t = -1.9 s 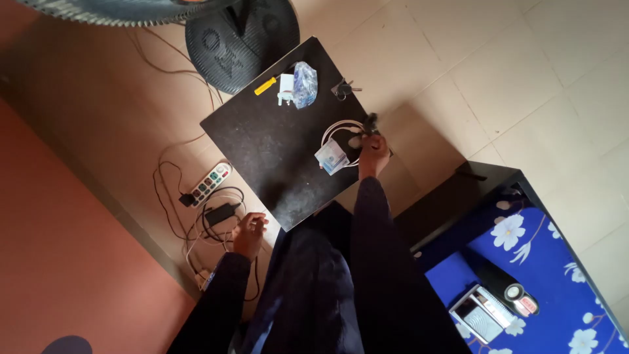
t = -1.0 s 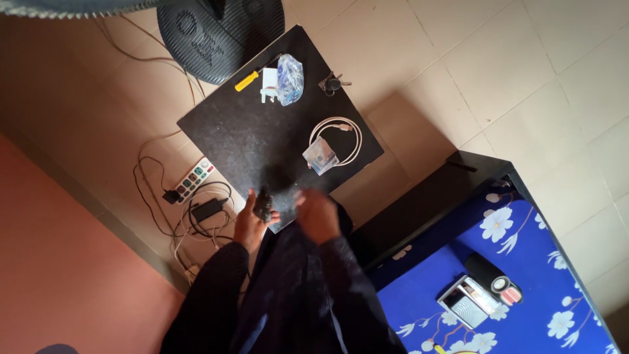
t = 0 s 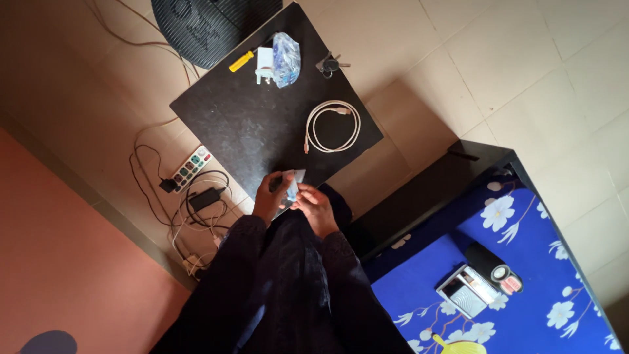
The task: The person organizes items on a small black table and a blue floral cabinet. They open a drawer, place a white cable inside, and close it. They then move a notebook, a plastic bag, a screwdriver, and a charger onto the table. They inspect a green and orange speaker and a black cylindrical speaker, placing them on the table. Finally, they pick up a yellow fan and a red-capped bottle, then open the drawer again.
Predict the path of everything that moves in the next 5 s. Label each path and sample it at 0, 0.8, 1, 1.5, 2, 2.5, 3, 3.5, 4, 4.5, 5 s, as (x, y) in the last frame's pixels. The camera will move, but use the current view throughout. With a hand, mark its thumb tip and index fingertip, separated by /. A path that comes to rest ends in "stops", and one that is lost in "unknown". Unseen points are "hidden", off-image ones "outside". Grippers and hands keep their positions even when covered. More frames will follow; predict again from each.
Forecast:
folded bluish banknote: (293, 187) (254, 192) (248, 195) (247, 208) (282, 217) (305, 221) (300, 219) (270, 213) (251, 212) (272, 176) (276, 155)
white USB cable: (332, 127) (332, 127) (332, 127) (332, 127) (332, 127) (332, 127) (332, 127) (328, 125) (324, 140) (347, 208) (374, 253)
wooden drawer with black front: hidden hidden hidden (344, 196) (357, 209) (358, 205) (351, 208) stops
left hand: (291, 178)/(281, 174) (257, 192)/(260, 182) (253, 194)/(254, 188) (249, 207)/(247, 204) (281, 210)/(275, 208) (304, 215)/(305, 212) (300, 214)/(299, 211) (272, 207)/(270, 203) (255, 205)/(253, 202) (272, 170)/(263, 174) (255, 162)/(240, 160)
right hand: (296, 196)/(297, 185) (319, 205)/(312, 184) (322, 209)/(313, 185) (337, 245)/(339, 220) (359, 263)/(360, 243) (355, 260)/(356, 244) (365, 241)/(367, 242) (339, 118)/(341, 97) (340, 145)/(349, 140) (356, 224)/(362, 222) (382, 271)/(387, 271)

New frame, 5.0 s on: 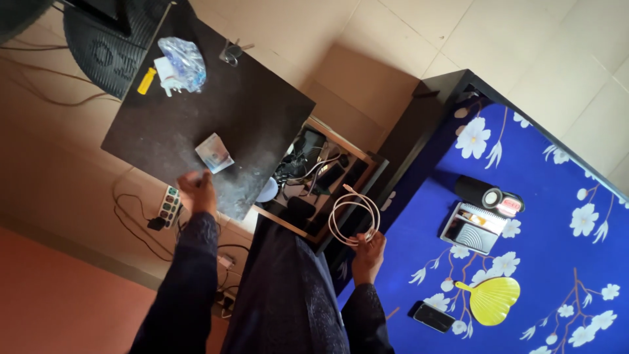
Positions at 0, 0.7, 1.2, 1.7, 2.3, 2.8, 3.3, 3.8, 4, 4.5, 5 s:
small dark wrapped bundle: hidden (231, 172) (217, 160) stops
white USB cable: (354, 218) (392, 237) (344, 234) (305, 236) (215, 173) (210, 171) stops
left hand: (206, 169)/(192, 173) (242, 161)/(241, 170) (339, 231)/(317, 189) (281, 230)/(292, 227) (185, 171)/(202, 171) (230, 217)/(221, 216) (276, 217)/(276, 213) (270, 220)/(271, 216) (270, 221)/(270, 218) (273, 217)/(273, 213) (272, 218)/(274, 213)
right hand: (364, 233)/(371, 232) (399, 255)/(408, 253) (359, 229)/(357, 217) (308, 211)/(304, 198) (343, 195)/(334, 194) (333, 189)/(329, 182) (326, 178)/(328, 181) (329, 157)/(326, 151) (322, 160)/(322, 153) (336, 142)/(335, 136) (330, 149)/(332, 149)

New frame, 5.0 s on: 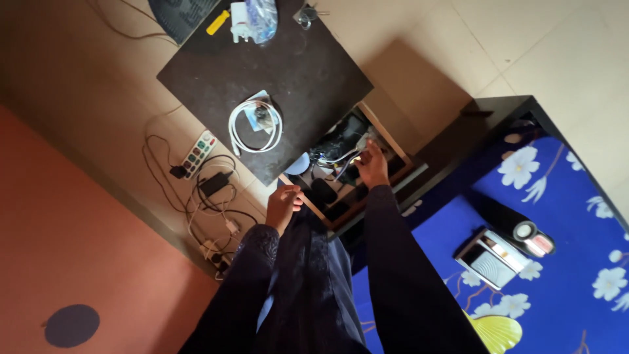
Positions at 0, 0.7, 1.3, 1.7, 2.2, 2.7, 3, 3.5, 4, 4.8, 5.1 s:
white USB cable: (344, 159) (326, 216) (348, 244) (339, 262) (322, 226) (323, 251) (273, 187) (249, 127) (234, 75) (281, 81) (281, 81)
left hand: (297, 192)/(298, 187) (319, 197)/(320, 195) (330, 213)/(332, 215) (330, 202)/(331, 192) (320, 243)/(340, 218) (266, 268)/(269, 260) (124, 215)/(142, 229) (141, 178)/(147, 162) (197, 115)/(182, 100) (236, 170)/(233, 165) (263, 200)/(262, 196)
right hand: (368, 141)/(369, 142) (332, 226)/(333, 219) (366, 266)/(358, 283) (359, 347)/(350, 346) (319, 263)/(324, 266) (402, 239)/(396, 229) (416, 167)/(410, 171) (361, 147)/(358, 142) (311, 161)/(314, 152) (339, 122)/(342, 112) (356, 186)/(352, 181)

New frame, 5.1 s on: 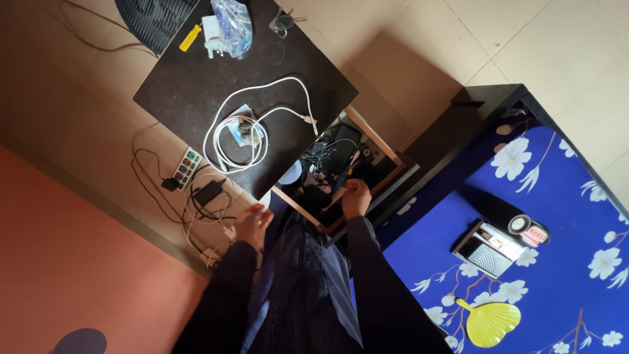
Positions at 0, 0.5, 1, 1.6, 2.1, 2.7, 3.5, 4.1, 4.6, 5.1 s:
white USB cable: (241, 144) (241, 144) (241, 144) (241, 144) (241, 144) (242, 141) (243, 132) (337, 204) (387, 260) (348, 225)
white USB cable: (265, 90) (265, 90) (265, 90) (265, 90) (265, 90) (264, 83) (268, 78) (302, 163) (375, 251) (347, 223)
left hand: (261, 210)/(259, 206) (294, 207)/(293, 201) (281, 209)/(281, 203) (291, 209)/(291, 203) (260, 202)/(259, 198) (227, 153)/(207, 150) (235, 152)/(235, 149) (316, 204)/(329, 200) (367, 275)/(371, 269) (334, 241)/(331, 241)
right hand: (353, 187)/(349, 182) (345, 159)/(338, 155) (358, 194)/(355, 189) (373, 194)/(367, 188) (365, 197)/(359, 191) (361, 196)/(354, 192) (368, 194)/(362, 189) (328, 184)/(330, 166) (399, 237)/(389, 241) (368, 221)/(369, 218)

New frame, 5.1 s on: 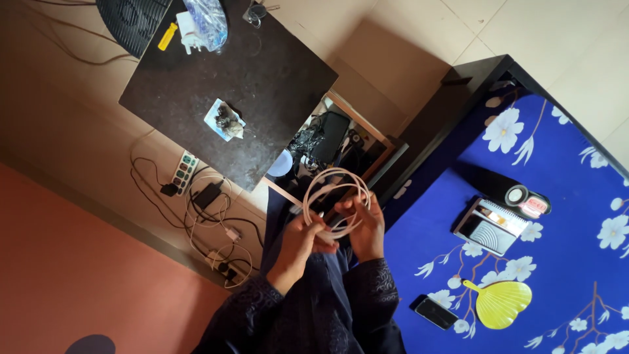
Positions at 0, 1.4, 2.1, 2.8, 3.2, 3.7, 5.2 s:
white USB cable: (336, 203) (315, 212) (323, 152) (324, 147) stops
white USB cable: (336, 203) (315, 212) (323, 152) (324, 147) stops
left hand: (326, 223)/(323, 223) (303, 205)/(307, 203) (296, 183)/(290, 167) (301, 216)/(303, 211) (310, 199)/(313, 194) (303, 202)/(306, 198) (300, 210)/(302, 207)
right hand: (358, 199)/(359, 197) (321, 214)/(319, 204) (331, 164)/(335, 161) (340, 168)/(344, 162) (342, 158)/(342, 158) (336, 156)/(338, 162) (305, 177)/(300, 173)

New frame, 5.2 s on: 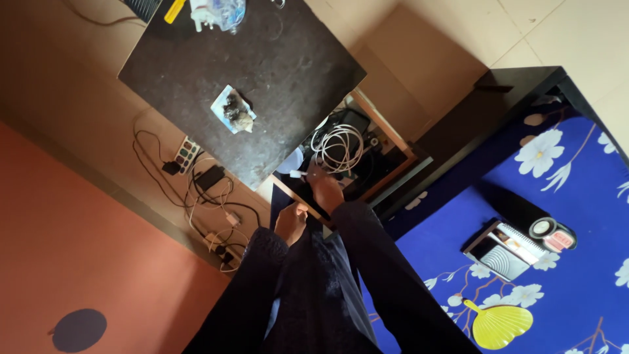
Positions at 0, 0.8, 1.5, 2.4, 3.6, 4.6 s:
wooden drawer with black front: (350, 158) (350, 158) (350, 158) (350, 168) (314, 131) (302, 127)
left hand: (303, 213)/(305, 209) (290, 224)/(293, 220) (285, 228)/(287, 224) (290, 220)/(292, 220) (279, 191)/(233, 160) (255, 196)/(230, 151)
right hand: (312, 180)/(307, 175) (293, 191)/(299, 174) (292, 189)/(297, 171) (355, 211)/(356, 204) (306, 132)/(309, 130) (292, 186)/(289, 181)

